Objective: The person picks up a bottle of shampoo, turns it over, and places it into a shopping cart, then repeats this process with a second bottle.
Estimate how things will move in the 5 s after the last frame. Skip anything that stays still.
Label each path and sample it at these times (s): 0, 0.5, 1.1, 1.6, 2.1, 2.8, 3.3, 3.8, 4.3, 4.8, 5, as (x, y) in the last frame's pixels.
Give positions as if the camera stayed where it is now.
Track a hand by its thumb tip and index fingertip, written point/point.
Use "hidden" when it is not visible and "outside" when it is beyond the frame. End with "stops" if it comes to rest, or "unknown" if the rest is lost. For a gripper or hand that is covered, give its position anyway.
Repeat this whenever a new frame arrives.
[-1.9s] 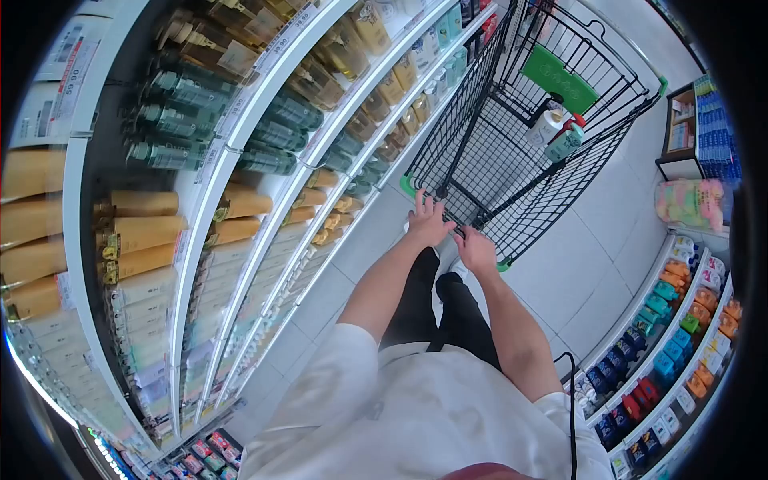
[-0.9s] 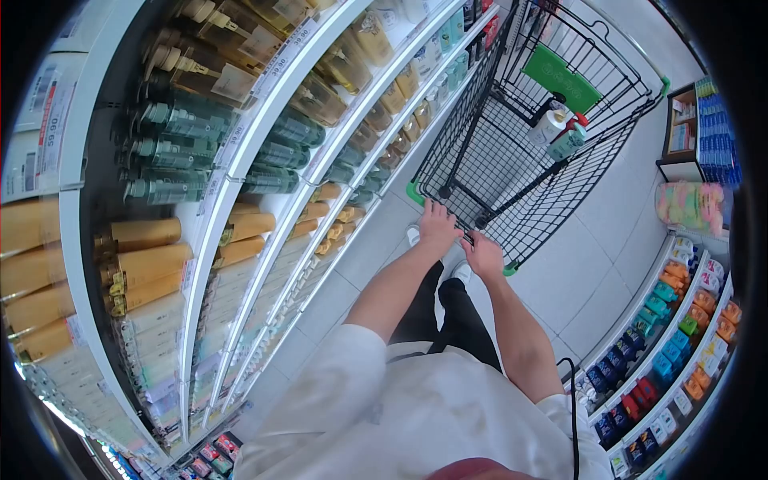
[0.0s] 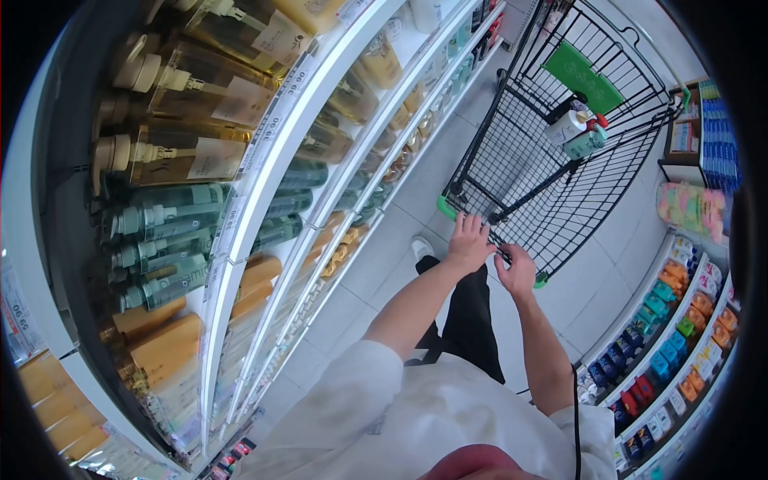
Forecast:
gold pump shampoo bottle: (380, 60) (380, 60) (376, 62) (381, 57) (411, 65) (572, 212) (589, 268) (610, 309) (563, 356) (402, 405) (370, 416)
left hand: (495, 247)/(483, 228) (502, 252)/(491, 233) (505, 257)/(491, 237) (504, 255)/(489, 238) (504, 257)/(492, 237) (521, 253)/(508, 218) (579, 293)/(566, 237) (593, 356)/(592, 293) (541, 413)/(546, 347) (353, 416)/(425, 406) (322, 420)/(384, 423)
right hand: (500, 256)/(504, 249) (522, 157)/(520, 157) (369, 59)/(365, 24) (393, 51)/(384, 34) (438, 49)/(437, 39) (599, 203)/(598, 193) (613, 299)/(614, 282) (629, 367)/(649, 287) (592, 401)/(560, 313) (377, 440)/(380, 397) (353, 452)/(348, 419)

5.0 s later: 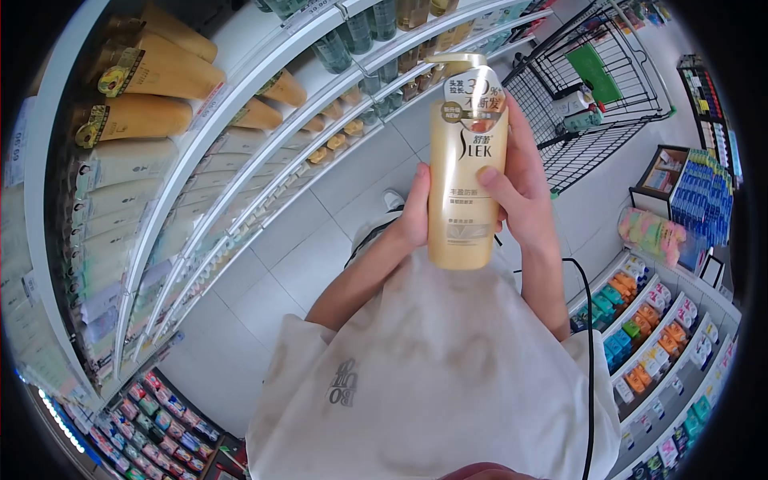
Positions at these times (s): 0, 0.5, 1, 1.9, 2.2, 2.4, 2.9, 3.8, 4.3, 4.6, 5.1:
gold pump shampoo bottle: (466, 168) (458, 178) (522, 138) (480, 141) (464, 167) (459, 180) (458, 191) (503, 143) (496, 161) (472, 179) (447, 184)
left hand: (407, 156)/(492, 165) (394, 162)/(488, 175) (471, 127)/(540, 155) (424, 138)/(505, 152) (405, 161)/(494, 172) (401, 171)/(489, 181) (406, 182)/(487, 191) (452, 131)/(521, 153) (451, 152)/(512, 172) (421, 171)/(491, 184) (397, 181)/(471, 185)
right hand: (482, 167)/(502, 94) (486, 180)/(512, 98) (559, 100)/(562, 66) (507, 89)/(493, 60) (495, 112)/(481, 84) (493, 128)/(484, 97) (492, 141)/(490, 101) (530, 102)/(529, 80) (526, 100)/(524, 90) (507, 121)/(505, 104) (483, 146)/(482, 107)

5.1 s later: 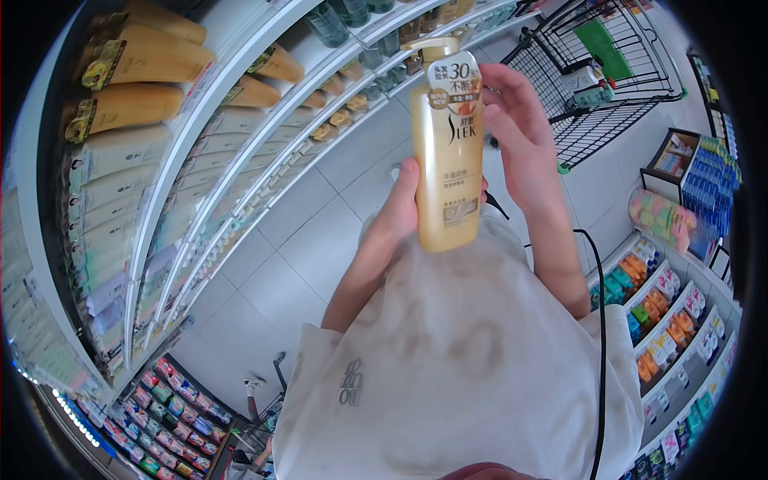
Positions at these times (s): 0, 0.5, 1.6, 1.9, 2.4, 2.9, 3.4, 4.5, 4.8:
gold pump shampoo bottle: (448, 152) (468, 97) (506, 88) (461, 137) (439, 170) (491, 129) (566, 78) (501, 120) (483, 121)
left hand: (392, 149)/(475, 154) (448, 106)/(471, 99) (508, 156)/(442, 53) (466, 164)/(383, 61) (410, 97)/(314, 29) (508, 95)/(433, 20) (569, 166)/(515, 54) (480, 215)/(457, 97) (493, 216)/(437, 98)
right hand: (484, 109)/(482, 68) (461, 155)/(487, 79) (565, 144)/(461, 94) (528, 182)/(424, 168) (506, 203)/(409, 201) (544, 159)/(464, 153) (614, 110)/(543, 64) (561, 142)/(458, 88) (547, 146)/(452, 113)

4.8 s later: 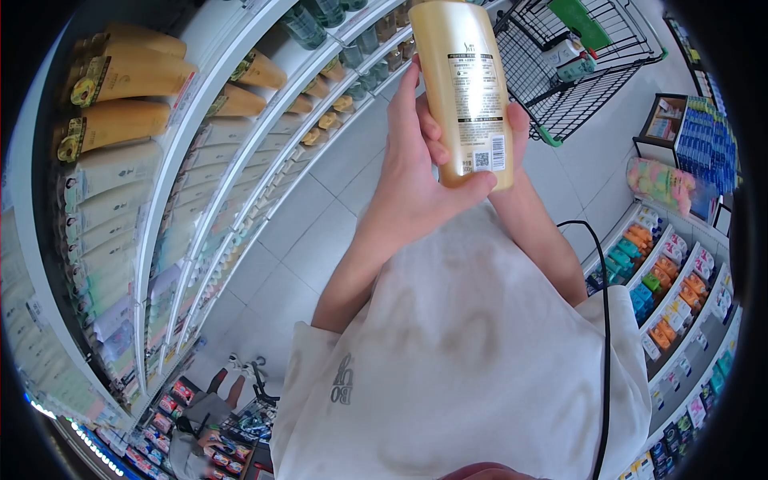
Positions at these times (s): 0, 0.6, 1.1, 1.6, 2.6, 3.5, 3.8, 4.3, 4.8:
gold pump shampoo bottle: (462, 86) (469, 75) (484, 46) (504, 22) (529, 53) (534, 59) (535, 63) (514, 66) (486, 74)
left hand: (488, 181)/(414, 72) (488, 80)/(368, 13) (408, 25)/(394, 13) (538, 31)/(488, 4) (475, 5)/(509, 7) (485, 15)/(513, 15) (486, 13)/(512, 17) (470, 17)/(502, 25) (491, 44)/(485, 35)
right hand: (530, 103)/(431, 82) (525, 108)/(439, 102) (525, 92)/(470, 43) (527, 86)/(521, 7) (563, 68)/(567, 76) (558, 40)/(556, 33) (571, 38)/(567, 32) (560, 44)/(554, 38) (546, 38)/(540, 18)

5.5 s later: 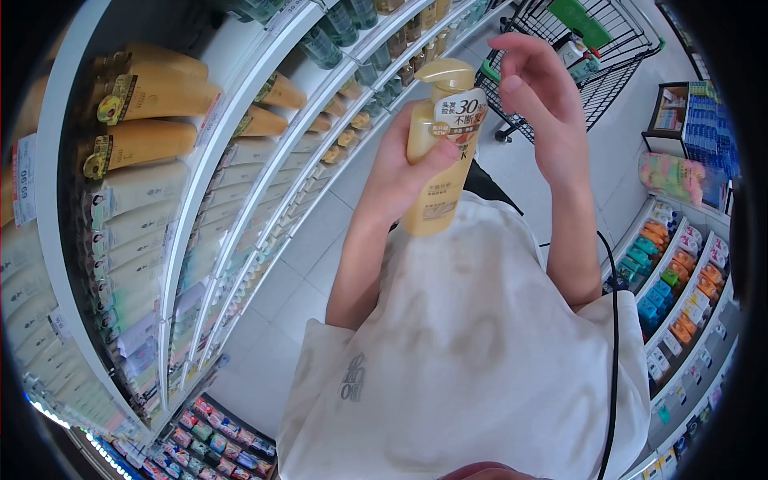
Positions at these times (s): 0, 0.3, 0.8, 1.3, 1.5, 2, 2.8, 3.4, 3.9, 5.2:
gold pump shampoo bottle: (440, 150) (440, 156) (457, 153) (509, 138) (532, 135) (561, 113) (563, 96) stops
left hand: (457, 144)/(448, 113) (456, 157)/(438, 122) (485, 151)/(464, 110) (570, 126)/(553, 87) (596, 120)/(579, 82) (615, 88)/(601, 56) (521, 100)/(514, 88) (522, 106)/(513, 94) (520, 108)/(510, 96) (504, 104)/(494, 93)
right hand: (507, 79)/(500, 47) (460, 101)/(449, 76) (483, 105)/(478, 84) (564, 79)/(567, 77) (593, 81)/(594, 77) (624, 68)/(623, 58) (580, 73)/(587, 75) (590, 70)/(591, 75) (573, 73)/(574, 71) (509, 101)/(508, 104)

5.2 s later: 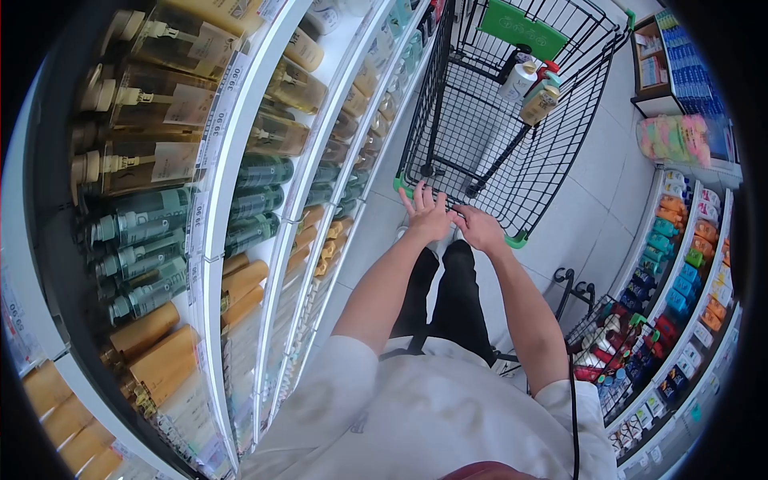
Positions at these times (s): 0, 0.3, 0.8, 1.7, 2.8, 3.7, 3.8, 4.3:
black wire shopping cart with green trim: (504, 118) (505, 124) (507, 138) (495, 161) (504, 154) (501, 147) stops
left hand: (453, 214)/(441, 197) (453, 220)/(441, 202) (456, 236)/(443, 218) (440, 274)/(428, 256) (447, 261)/(434, 242) (448, 251)/(433, 233) stops
right hand: (453, 216)/(458, 210) (455, 224)/(461, 216) (460, 241)/(461, 230) (442, 278)/(445, 266) (451, 265)/(453, 255) (451, 256)/(454, 246) stops

